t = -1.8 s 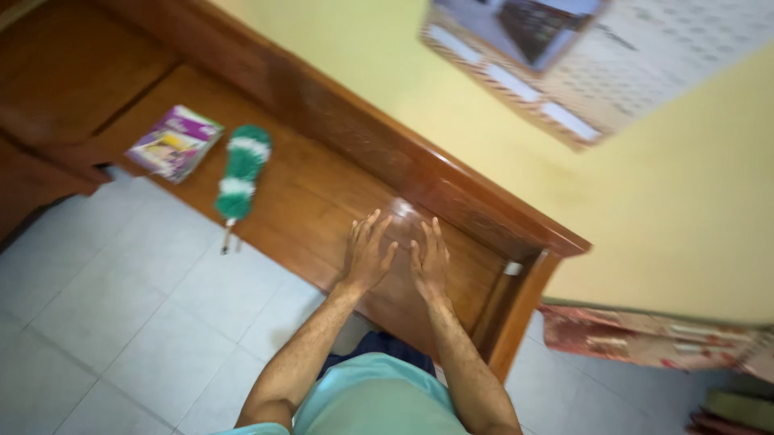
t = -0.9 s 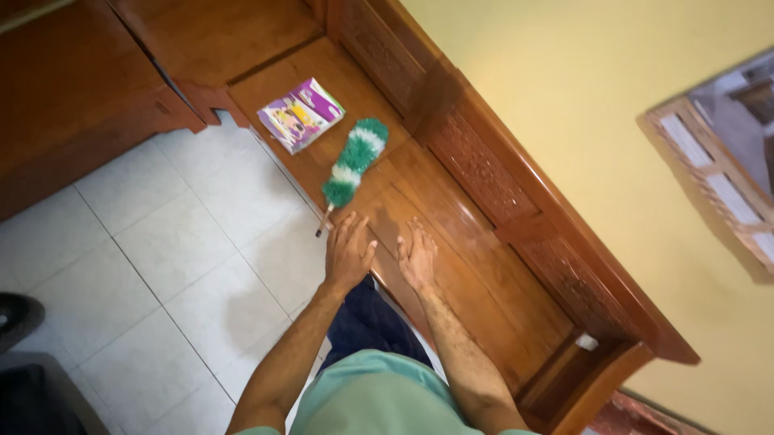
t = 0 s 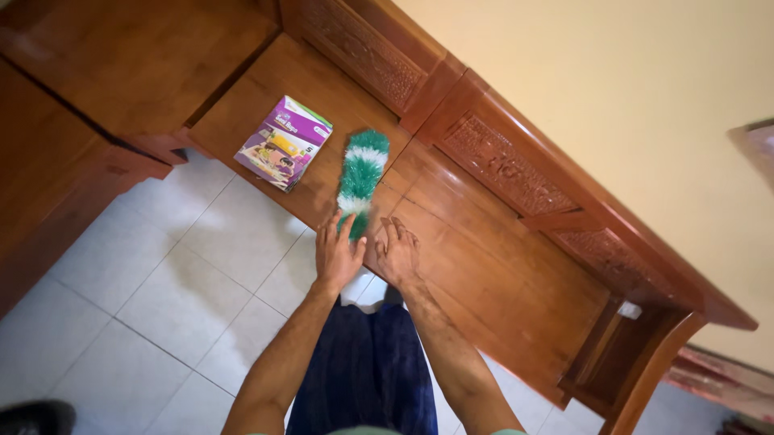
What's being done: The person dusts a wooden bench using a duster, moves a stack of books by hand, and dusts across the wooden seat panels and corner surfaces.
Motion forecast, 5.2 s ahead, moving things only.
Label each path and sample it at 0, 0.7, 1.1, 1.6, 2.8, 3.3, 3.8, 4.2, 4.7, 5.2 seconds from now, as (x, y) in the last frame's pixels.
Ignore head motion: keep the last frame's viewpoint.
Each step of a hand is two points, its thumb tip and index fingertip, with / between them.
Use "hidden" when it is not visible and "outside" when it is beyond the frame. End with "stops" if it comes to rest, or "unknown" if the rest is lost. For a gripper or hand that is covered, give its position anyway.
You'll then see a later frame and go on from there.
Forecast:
green and white duster: (360, 187) (360, 187) (367, 219) (420, 242) (482, 264) (388, 233) (392, 223) (377, 251) (367, 283) (403, 296)
left hand: (364, 239)/(352, 214) (357, 253)/(353, 234) (358, 264)/(358, 249) (402, 269)/(404, 254) (383, 257)/(384, 246) (378, 256)/(378, 246) (372, 257)/(378, 248) (366, 250)/(369, 242) (361, 248)/(363, 240) (392, 279)/(392, 264)
right hand: (378, 242)/(385, 218) (356, 257)/(359, 236) (355, 264)/(358, 246) (411, 287)/(428, 267) (472, 304)/(488, 285) (411, 264)/(414, 245) (418, 252)/(418, 237) (403, 281)/(402, 268) (395, 309)/(395, 296) (416, 326)/(423, 314)

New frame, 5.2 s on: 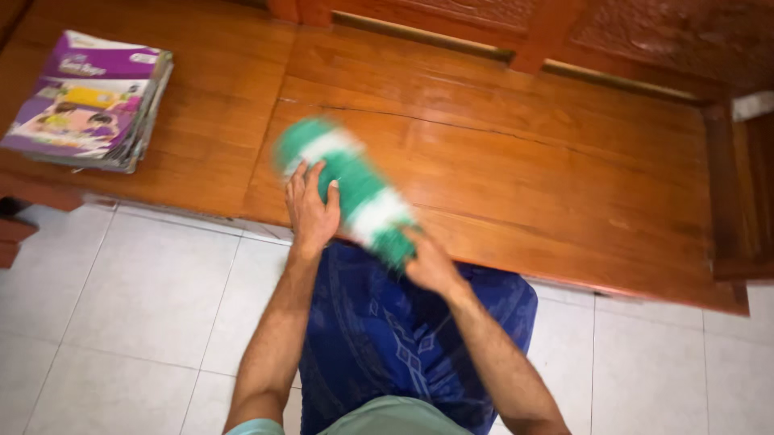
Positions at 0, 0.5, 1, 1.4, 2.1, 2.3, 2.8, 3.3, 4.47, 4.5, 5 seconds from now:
green and white duster: (352, 193) (422, 184) (435, 180) (541, 164) (490, 125) (482, 114) (507, 160) (535, 156) (563, 144) (557, 155) (535, 142)
left hand: (334, 185)/(321, 163) (399, 207)/(390, 180) (404, 212)/(395, 185) (406, 212)/(396, 186) (443, 198)/(435, 174) (442, 198)/(436, 174) (444, 196)/(437, 174) (493, 208)/(488, 182) (498, 204)/(494, 184) stops
right hand: (404, 239)/(406, 218) (448, 258)/(451, 224) (455, 248)/(460, 220) (519, 234)/(539, 208) (499, 201)/(508, 169) (486, 176)/(494, 148) (519, 229)/(530, 201) (532, 225)/(535, 218) (537, 217)/(563, 197) (530, 223)/(560, 201) (543, 211)/(544, 205)

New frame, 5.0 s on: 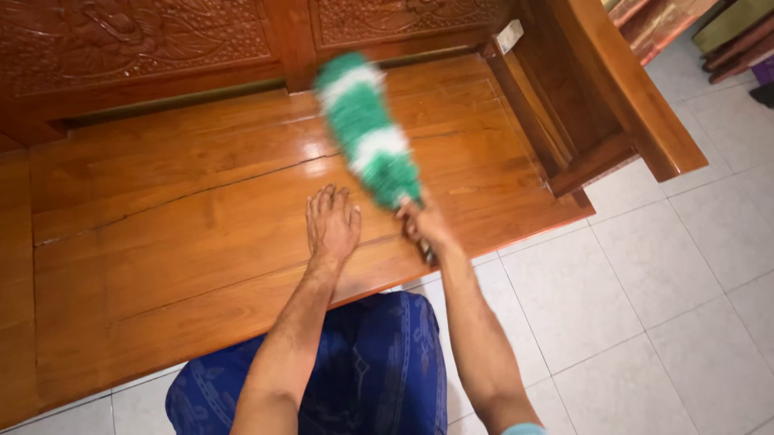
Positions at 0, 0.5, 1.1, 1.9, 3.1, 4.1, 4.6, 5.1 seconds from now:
green and white duster: (369, 130) (397, 131) (495, 108) (464, 118) (527, 180) (540, 227) (505, 183) (552, 159)
left hand: (356, 209)/(345, 189) (412, 208)/(400, 186) (426, 209)/(415, 187) (427, 206)/(417, 184) (427, 211)/(418, 188) (427, 219)/(416, 195) stops
right hand: (404, 196)/(405, 188) (432, 202)/(429, 187) (484, 171)/(488, 161) (459, 187)/(463, 176) (493, 235)/(502, 225) (505, 290)/(508, 282) (505, 266)/(516, 245) (542, 243)/(561, 214)

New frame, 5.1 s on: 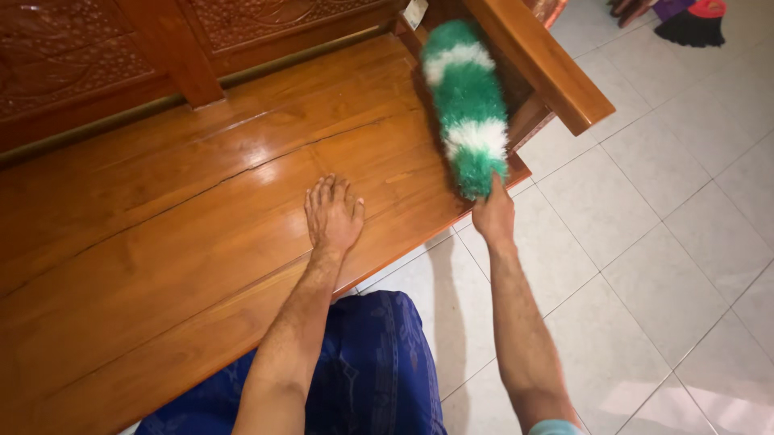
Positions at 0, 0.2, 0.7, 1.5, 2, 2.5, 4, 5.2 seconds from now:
green and white duster: (468, 111) (420, 116) (437, 84) (396, 84) (349, 115) (331, 110) (430, 206) (504, 241)
left hand: (360, 200)/(345, 180) (361, 199)/(347, 179) (358, 197)/(343, 177) (356, 196)/(343, 178) (358, 197)/(345, 177) (360, 196)/(342, 180) (388, 221)/(379, 193) (449, 248)/(444, 222)
right hand: (479, 196)/(489, 164) (467, 185)/(468, 163) (461, 160)/(467, 135) (430, 152)/(436, 127) (389, 175)/(386, 169) (370, 177)/(366, 168) (473, 291)/(474, 270) (538, 325)/(548, 299)

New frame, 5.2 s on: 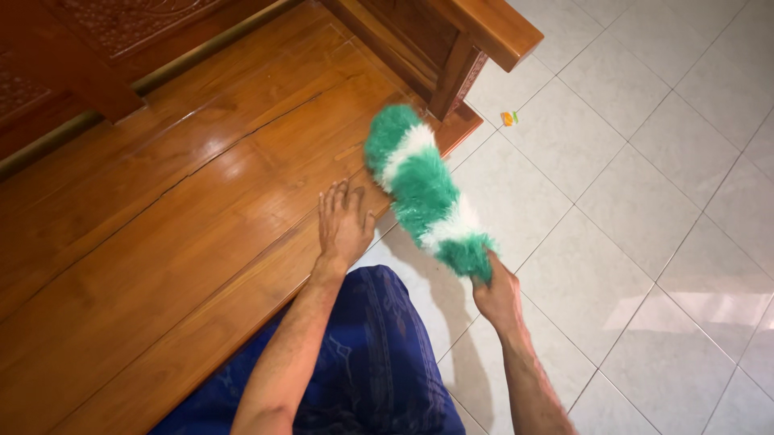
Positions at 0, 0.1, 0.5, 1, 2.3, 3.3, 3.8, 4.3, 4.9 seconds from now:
green and white duster: (427, 193) (432, 168) (391, 160) (416, 111) (192, 219) (138, 235) (126, 238) (31, 327) outside
left hand: (371, 212)/(360, 187) (372, 211)/(360, 185) (373, 213)/(361, 186) (371, 214)/(357, 188) (207, 307)/(179, 286) (155, 333)/(124, 317) (138, 338)/(111, 323) (38, 395)/(5, 390) (28, 398)/outside
right hand: (475, 272)/(481, 243) (476, 249)/(480, 221) (453, 223)/(448, 197) (452, 200)/(450, 168) (291, 286)/(264, 253) (243, 296)/(214, 262) (229, 293)/(206, 263) (182, 348)/(131, 331) (141, 334)/(101, 303)

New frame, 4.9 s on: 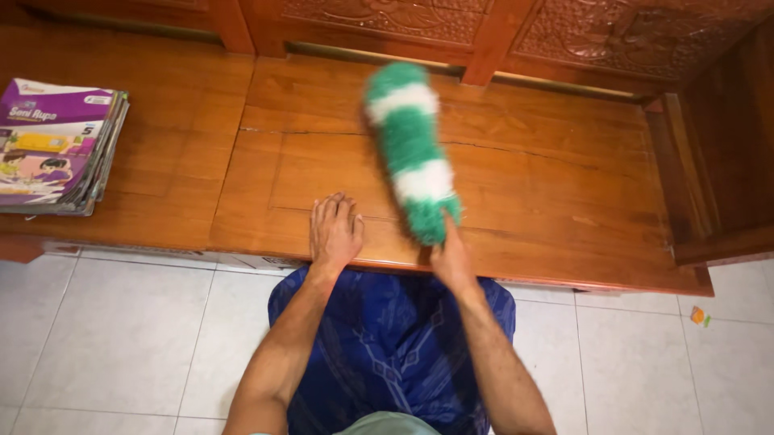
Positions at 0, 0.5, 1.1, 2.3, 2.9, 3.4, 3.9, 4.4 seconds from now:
green and white duster: (412, 153) (412, 133) (381, 119) (264, 134) (225, 122) (232, 153) (259, 163) (287, 167)
left hand: (359, 217)/(352, 200) (320, 201)/(312, 188) (276, 191)/(265, 177) (275, 189)/(258, 172) (272, 188)/(253, 171) (271, 194)/(255, 176) (262, 199)/(249, 185) (267, 231)/(260, 219)
right hand: (433, 239)/(439, 204) (432, 219)/(439, 187) (403, 193)/(406, 156) (345, 183)/(329, 154) (318, 166)/(298, 139) (324, 196)/(303, 169) (351, 218)/(330, 187) (364, 225)/(346, 195)

